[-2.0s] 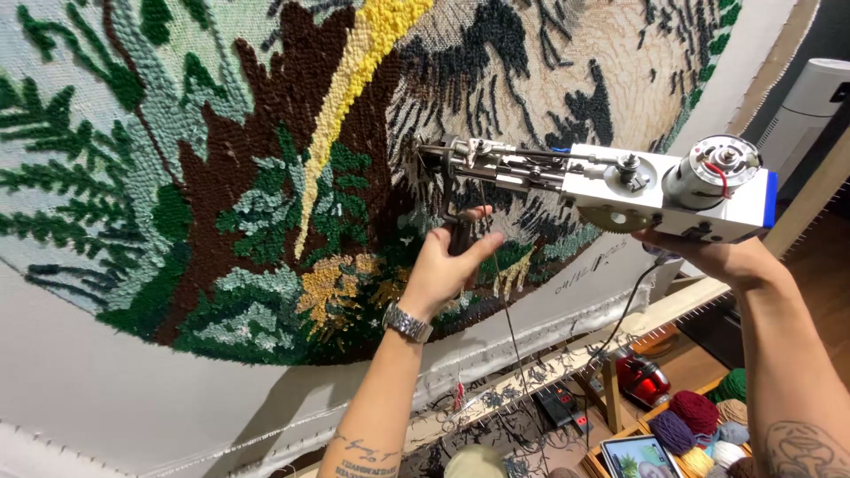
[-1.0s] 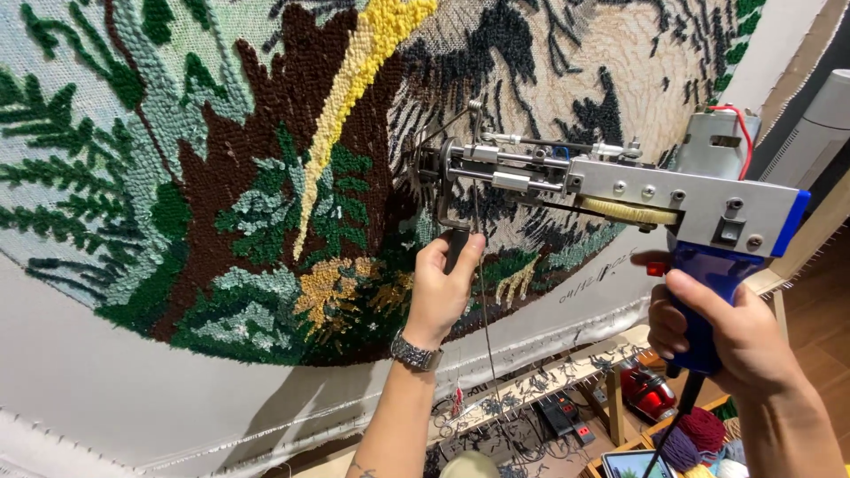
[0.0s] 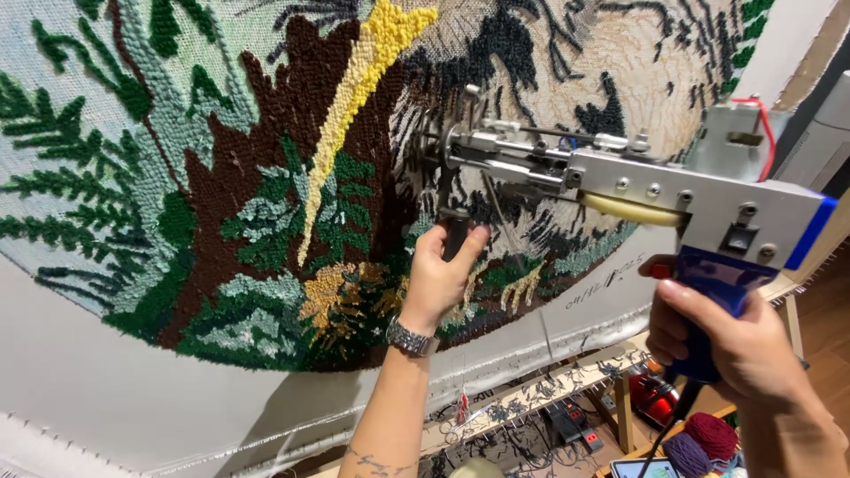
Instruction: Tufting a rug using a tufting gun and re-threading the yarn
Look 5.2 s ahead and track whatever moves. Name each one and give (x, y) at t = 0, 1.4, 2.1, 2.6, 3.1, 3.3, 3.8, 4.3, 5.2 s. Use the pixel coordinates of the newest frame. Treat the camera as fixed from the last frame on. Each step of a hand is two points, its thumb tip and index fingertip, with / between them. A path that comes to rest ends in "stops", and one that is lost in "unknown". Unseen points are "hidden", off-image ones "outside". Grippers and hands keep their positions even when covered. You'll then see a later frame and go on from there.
silver and blue tufting gun: (644, 190) (592, 326) outside outside outside outside outside stops
brown yarn strand: (511, 252) hidden outside (525, 460) outside outside (519, 461) (490, 451) (493, 434)
left hand: (481, 234)/(470, 253) (485, 340)/(481, 344) outside outside outside outside outside (501, 472)/(497, 435) (481, 418)/(480, 421)
right hand: (665, 287)/(643, 273) (673, 397)/(687, 380) outside (521, 458)/(516, 451) outside outside (513, 446)/(510, 455) (493, 447)/(500, 471) (495, 434)/(488, 433)

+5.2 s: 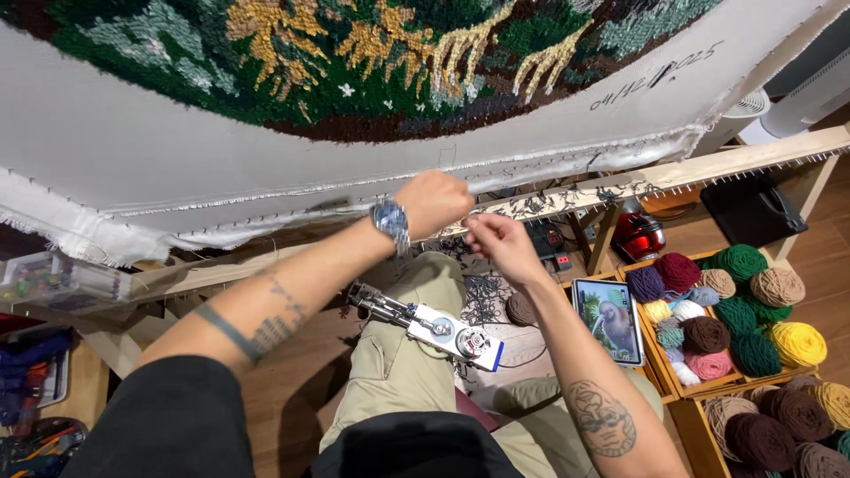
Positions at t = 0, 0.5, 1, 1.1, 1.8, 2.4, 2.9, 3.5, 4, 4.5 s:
silver and blue tufting gun: (430, 325) (430, 325) (430, 325) (430, 325) (459, 359) (467, 341) (466, 341) (460, 338) stops
wire threader with red tag: (443, 204) (442, 207) (378, 257) (370, 283) (345, 303) hidden hidden hidden hidden hidden
brown yarn strand: (469, 223) (480, 223) (373, 292) (364, 297) (337, 317) (344, 319) (336, 321) (335, 319) (335, 311) (333, 323)
left hand: (460, 209)/(457, 212) (460, 148)/(458, 150) (371, 265)/(379, 258) (364, 285)/(369, 281) (341, 315)/(339, 310) (326, 322)/(330, 300) (330, 328)/(336, 305) (329, 322)/(336, 307) (336, 313)/(340, 308) (334, 325)/(333, 325)
right hand: (471, 226)/(463, 224) (491, 218)/(478, 222) (378, 291)/(372, 295) (365, 299)/(360, 301) (348, 316)/(344, 311) (354, 322)/(358, 325) (348, 323)/(352, 326) (341, 322)/(349, 324) (346, 312)/(345, 310) (348, 326)/(345, 324)

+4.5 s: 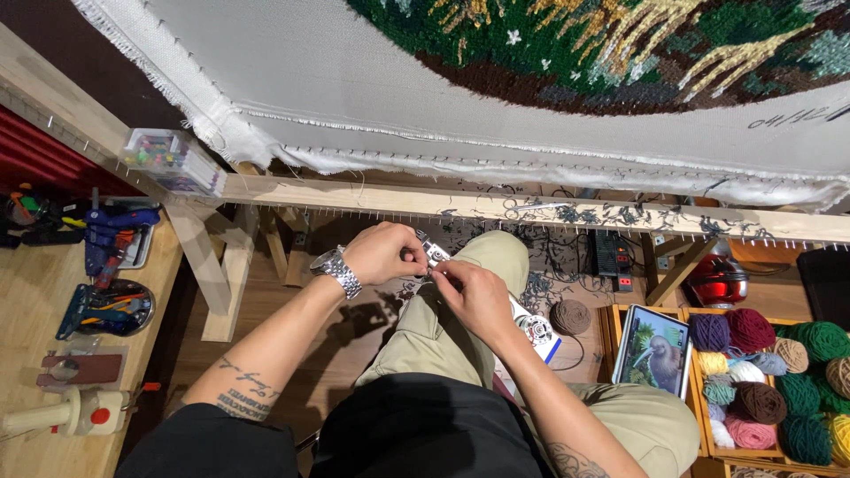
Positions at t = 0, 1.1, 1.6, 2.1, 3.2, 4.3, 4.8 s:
silver and blue tufting gun: (529, 328) (504, 318) (452, 280) stops
wire threader with red tag: hidden (424, 252) (334, 188) hidden (443, 211) (409, 231) (417, 219)
brown yarn strand: (433, 267) (425, 259) (472, 258) (417, 214) (440, 203) (410, 231) (422, 223)
left hand: (423, 270)/(420, 270) (417, 255)/(421, 255) (332, 185)/(339, 180) (375, 171)/(379, 163) (389, 234)/(395, 232) (387, 237)/(393, 226) (394, 231)/(411, 216)
right hand: (437, 275)/(433, 272) (427, 269)/(429, 255) (527, 259)/(525, 250) (431, 214)/(436, 175) (450, 211)/(442, 212) (414, 234)/(413, 229) (420, 228)/(421, 229)

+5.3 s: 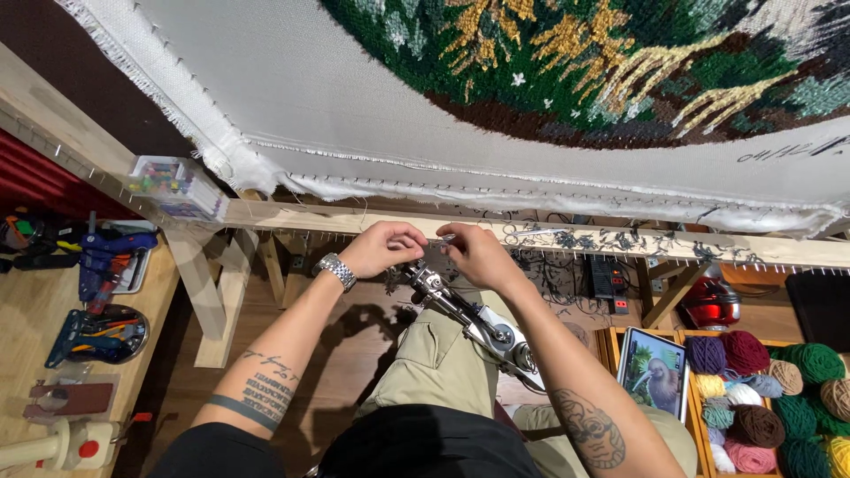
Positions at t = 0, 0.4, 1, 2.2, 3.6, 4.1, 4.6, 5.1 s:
wire threader with red tag: (433, 240) (428, 250) (425, 246) (406, 257) (410, 258) (411, 250) (420, 235) (429, 202)
brown yarn strand: (438, 242) (429, 251) (426, 248) (401, 260) (373, 266) (360, 268) (376, 262) hidden
left hand: (420, 256)/(426, 244) (423, 256)/(430, 244) (421, 261)/(420, 253) (394, 267)/(395, 259) (349, 281)/(352, 276) (318, 288)/(322, 283) (305, 280)/(303, 269) (422, 214)/(428, 202)
right hand: (449, 248)/(436, 236) (429, 260)/(421, 250) (434, 249)/(425, 240) (419, 256)/(411, 247) (416, 260)/(412, 255) (416, 258)/(412, 248) (419, 232)/(427, 226) (436, 192)/(436, 191)

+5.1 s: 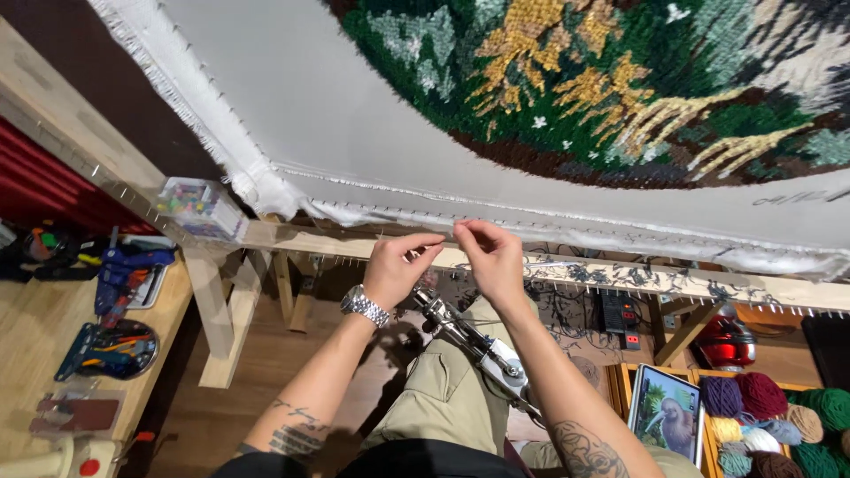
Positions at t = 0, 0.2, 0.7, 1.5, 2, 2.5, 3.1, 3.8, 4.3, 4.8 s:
wire threader with red tag: (449, 239) (462, 248) (493, 234) (492, 242) stops
brown yarn strand: hidden hidden hidden (468, 321) (499, 332) (440, 294) (438, 281) (468, 326) (487, 320) (519, 332)
left hand: (438, 247)/(445, 236) (425, 258)/(426, 249) (411, 330)/(406, 310) (443, 326)/(436, 314) (439, 333)/(437, 316) (413, 306)/(416, 286) (411, 300)/(411, 294) (422, 333)/(416, 312) (363, 374)/(361, 366) (413, 350)/(409, 331)
right hand: (453, 227)/(452, 226) (528, 208)/(530, 208) (529, 192)/(533, 193) (476, 330)/(469, 328) (516, 325)/(505, 329) (447, 304)/(451, 308) (446, 286)/(450, 295) (472, 338)/(468, 331) (499, 337)/(496, 336) (547, 350)/(540, 343)

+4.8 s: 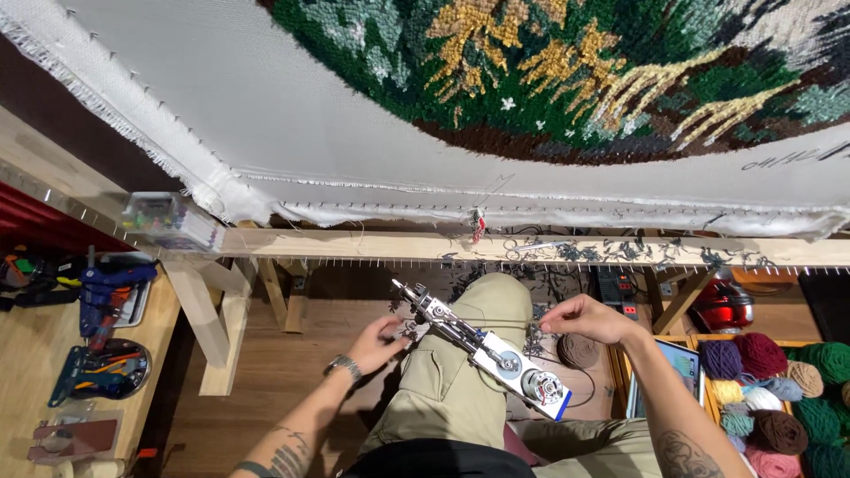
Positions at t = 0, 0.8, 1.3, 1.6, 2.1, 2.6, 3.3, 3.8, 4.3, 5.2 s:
silver and blue tufting gun: (494, 353) (495, 352) (508, 347) (584, 300) (829, 254) outside outside outside outside outside
brown yarn strand: (505, 323) (536, 337) (536, 337) (536, 337) (612, 279) (718, 295) outside outside outside outside
left hand: (407, 342)/(401, 322) (431, 318)/(424, 314) (429, 322)/(426, 326) (475, 279)/(469, 296) (602, 200)/(604, 202) (690, 154)/(729, 120) outside outside outside outside
right hand: (542, 331)/(534, 325) (551, 380)/(542, 349) (529, 405)/(536, 391) (617, 379)/(625, 330) (802, 376)/(798, 389) outside outside outside outside outside

